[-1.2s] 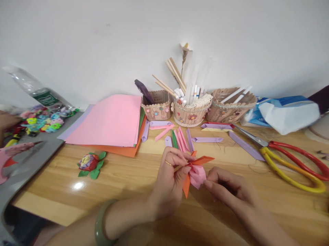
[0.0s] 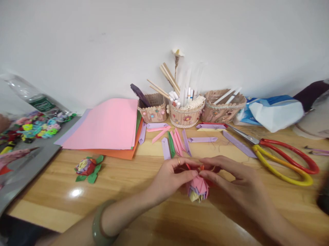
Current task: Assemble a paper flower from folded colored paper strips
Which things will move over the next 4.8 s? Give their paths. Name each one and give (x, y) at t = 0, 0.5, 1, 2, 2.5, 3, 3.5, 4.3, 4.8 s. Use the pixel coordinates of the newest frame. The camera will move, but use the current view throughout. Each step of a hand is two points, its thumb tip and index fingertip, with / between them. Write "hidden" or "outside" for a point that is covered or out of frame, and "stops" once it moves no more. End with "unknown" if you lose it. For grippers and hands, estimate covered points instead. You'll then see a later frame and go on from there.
pink and orange paper flower: (198, 186) (199, 188) (196, 188) (197, 188) (197, 179) (197, 175) (196, 169) (197, 185) (198, 188)
left hand: (201, 175)/(202, 167) (200, 174)/(197, 172) (200, 172)/(191, 170) (197, 172)/(192, 170) (207, 179)/(207, 169) (201, 170)/(199, 165) (194, 162)/(196, 158) (198, 167)/(194, 171) (202, 174)/(192, 171)
right hand: (202, 172)/(196, 163) (199, 170)/(199, 167) (197, 170)/(203, 176) (199, 173)/(199, 177) (208, 166)/(205, 165) (211, 155)/(205, 151) (204, 161)/(199, 160) (197, 168)/(198, 172) (197, 171)/(201, 175)

